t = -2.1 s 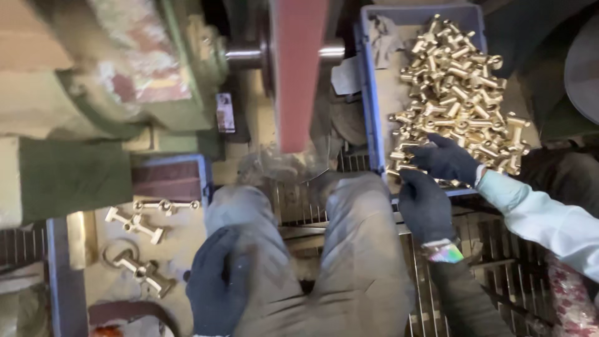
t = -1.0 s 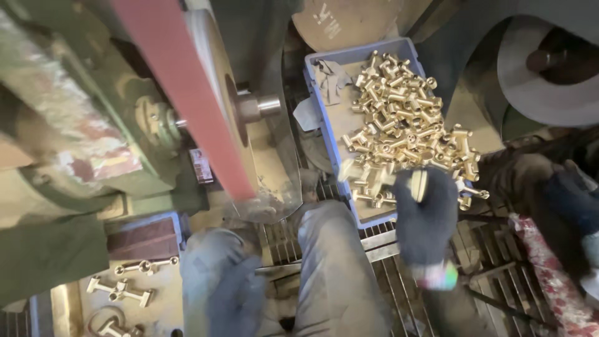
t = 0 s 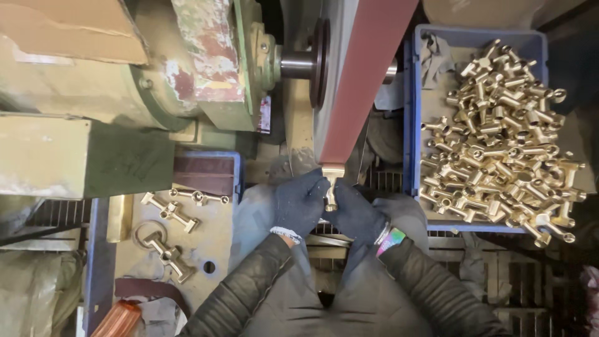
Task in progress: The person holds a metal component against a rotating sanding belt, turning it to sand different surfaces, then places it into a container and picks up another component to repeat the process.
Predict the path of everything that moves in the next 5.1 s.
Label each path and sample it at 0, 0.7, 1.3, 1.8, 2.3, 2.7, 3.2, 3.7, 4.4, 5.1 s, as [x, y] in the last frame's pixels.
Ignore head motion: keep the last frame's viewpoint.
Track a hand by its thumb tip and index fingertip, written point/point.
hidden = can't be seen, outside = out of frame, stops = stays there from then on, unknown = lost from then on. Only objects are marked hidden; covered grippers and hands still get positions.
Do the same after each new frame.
brass faucet body: [331, 199] [333, 208] [329, 197] [342, 240] [359, 184] [361, 197] [327, 203] [332, 194] [325, 203] [343, 240]
left hand: [324, 184]/[326, 175] [328, 181]/[333, 179] [318, 178]/[322, 183] [335, 231]/[341, 215] [336, 182]/[342, 178] [336, 196]/[344, 193] [319, 189]/[324, 183] [324, 188]/[324, 188] [317, 181]/[319, 182] [332, 231]/[333, 219]
right hand: [317, 209]/[315, 189] [323, 218]/[315, 196] [316, 210]/[310, 196] [329, 255]/[327, 216] [361, 185]/[353, 162] [360, 208]/[349, 181] [319, 229]/[313, 205] [323, 197]/[317, 192] [315, 218]/[308, 203] [334, 253]/[348, 216]

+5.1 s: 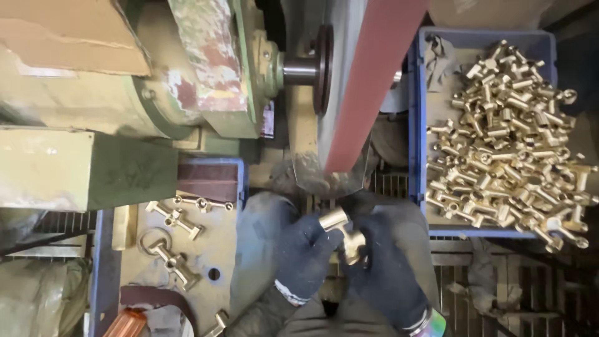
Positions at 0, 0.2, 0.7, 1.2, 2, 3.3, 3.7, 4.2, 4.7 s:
brass faucet body: [350, 242] [366, 217] [361, 180] [339, 267] [333, 203] [328, 192] [343, 236] [363, 189] [361, 194]
left hand: [338, 233]/[339, 221] [340, 215]/[345, 204] [341, 178]/[346, 177] [296, 279]/[303, 263] [328, 182]/[328, 178] [317, 181]/[323, 184] [334, 228]/[340, 209] [341, 188]/[345, 182] [340, 198]/[347, 196]
right hand: [341, 255]/[354, 218] [365, 223]/[366, 190] [365, 187]/[360, 173] [341, 300]/[337, 247] [321, 220]/[313, 190] [317, 200]/[312, 198] [330, 252]/[330, 213] [361, 191]/[360, 169] [361, 205]/[353, 186]

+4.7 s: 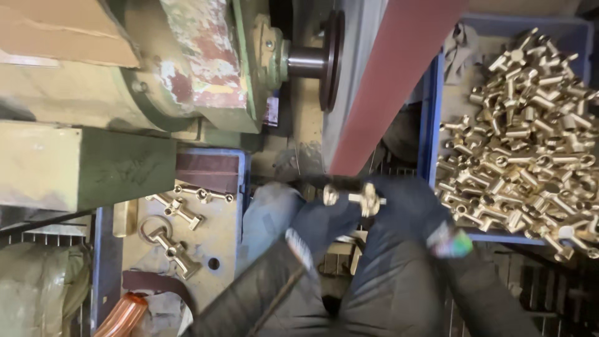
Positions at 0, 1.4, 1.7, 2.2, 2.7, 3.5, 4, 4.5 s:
brass faucet body: [369, 199] [338, 225] [333, 211] [332, 197] [353, 238] [361, 204] [173, 243] [185, 235]
left hand: [346, 202]/[353, 199] [328, 205]/[333, 194] [327, 186]/[330, 183] [321, 183]/[326, 186] [343, 232]/[345, 222] [344, 217]/[349, 205] [174, 222]/[174, 198] [226, 232]/[218, 216]
right hand: [367, 211]/[360, 191] [326, 242]/[319, 221] [324, 226]/[315, 202] [325, 227]/[317, 216] [352, 252]/[366, 216] [374, 217]/[360, 185] [459, 217]/[471, 196] [472, 192]/[480, 181]

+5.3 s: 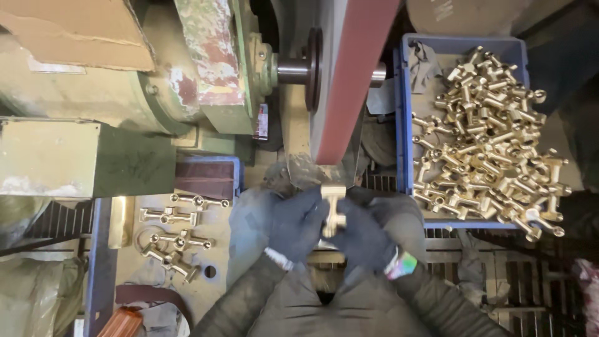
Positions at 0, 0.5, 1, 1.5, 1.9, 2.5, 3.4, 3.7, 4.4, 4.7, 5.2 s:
brass faucet body: [332, 217] [330, 206] [331, 206] [324, 201] [325, 199] [355, 195] [338, 241] [327, 201] [327, 202] [324, 199] [322, 195]
left hand: [324, 207]/[330, 195] [322, 185]/[325, 189] [322, 190]/[325, 185] [317, 181]/[319, 185] [317, 182]/[323, 186] [334, 198]/[336, 192] [334, 239]/[331, 220] [319, 186]/[321, 175] [319, 184]/[325, 187] [316, 182]/[320, 174] [315, 188]/[319, 188]
right hand: [323, 238]/[320, 212] [321, 214]/[314, 194] [317, 223]/[317, 194] [317, 213]/[311, 196] [314, 211]/[312, 199] [357, 203]/[357, 178] [329, 263]/[323, 241] [314, 217]/[313, 194] [315, 216]/[311, 199] [312, 210]/[310, 192] [308, 203]/[304, 201]

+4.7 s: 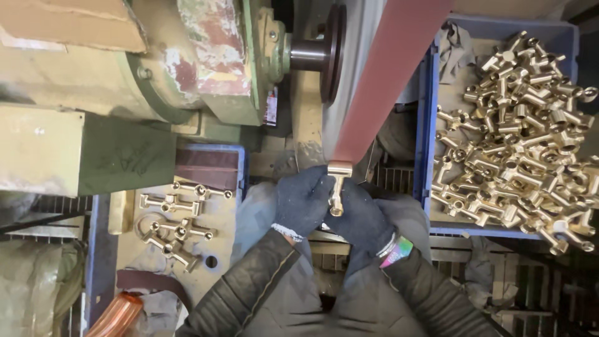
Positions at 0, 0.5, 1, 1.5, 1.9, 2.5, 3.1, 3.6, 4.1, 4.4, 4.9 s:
brass faucet body: [336, 199] [332, 190] [340, 237] [368, 182] [367, 184] [323, 282] [337, 201] [335, 188] [335, 201] [330, 202] [338, 225]
left hand: [328, 180]/[333, 170] [324, 181]/[329, 181] [338, 232]/[340, 214] [347, 180]/[350, 172] [337, 179]/[349, 177] [316, 262]/[317, 253] [330, 181]/[335, 171] [326, 181]/[330, 184] [327, 175]/[328, 172] [322, 180]/[327, 181] [330, 213]/[334, 201]
right hand: [321, 210]/[320, 189] [317, 200]/[312, 197] [325, 250]/[335, 211] [368, 186]/[364, 164] [372, 199]/[364, 169] [317, 305]/[322, 256] [324, 216]/[321, 191] [330, 208]/[321, 195] [319, 215]/[315, 187] [316, 216]/[311, 198] [325, 237]/[325, 205]

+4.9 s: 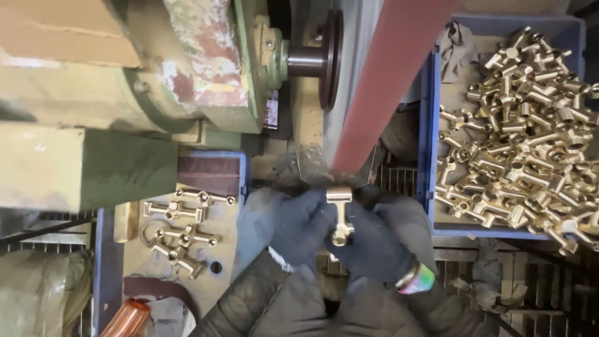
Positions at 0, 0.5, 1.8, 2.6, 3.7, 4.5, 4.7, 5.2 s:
brass faucet body: [342, 227] [369, 202] [338, 212] [335, 203] [352, 245] [369, 197] [301, 262] [184, 243]
left hand: [333, 216]/[337, 203] [348, 205]/[350, 197] [331, 185]/[333, 182] [326, 185]/[331, 175] [345, 236]/[345, 220] [339, 197]/[352, 201] [291, 252]/[290, 228] [195, 248]/[191, 222]
right hand: [329, 239]/[328, 208] [367, 215]/[371, 189] [324, 225]/[318, 193] [325, 212]/[322, 188] [343, 256]/[346, 222] [368, 205]/[357, 183] [371, 270]/[384, 233] [434, 172]/[443, 179]

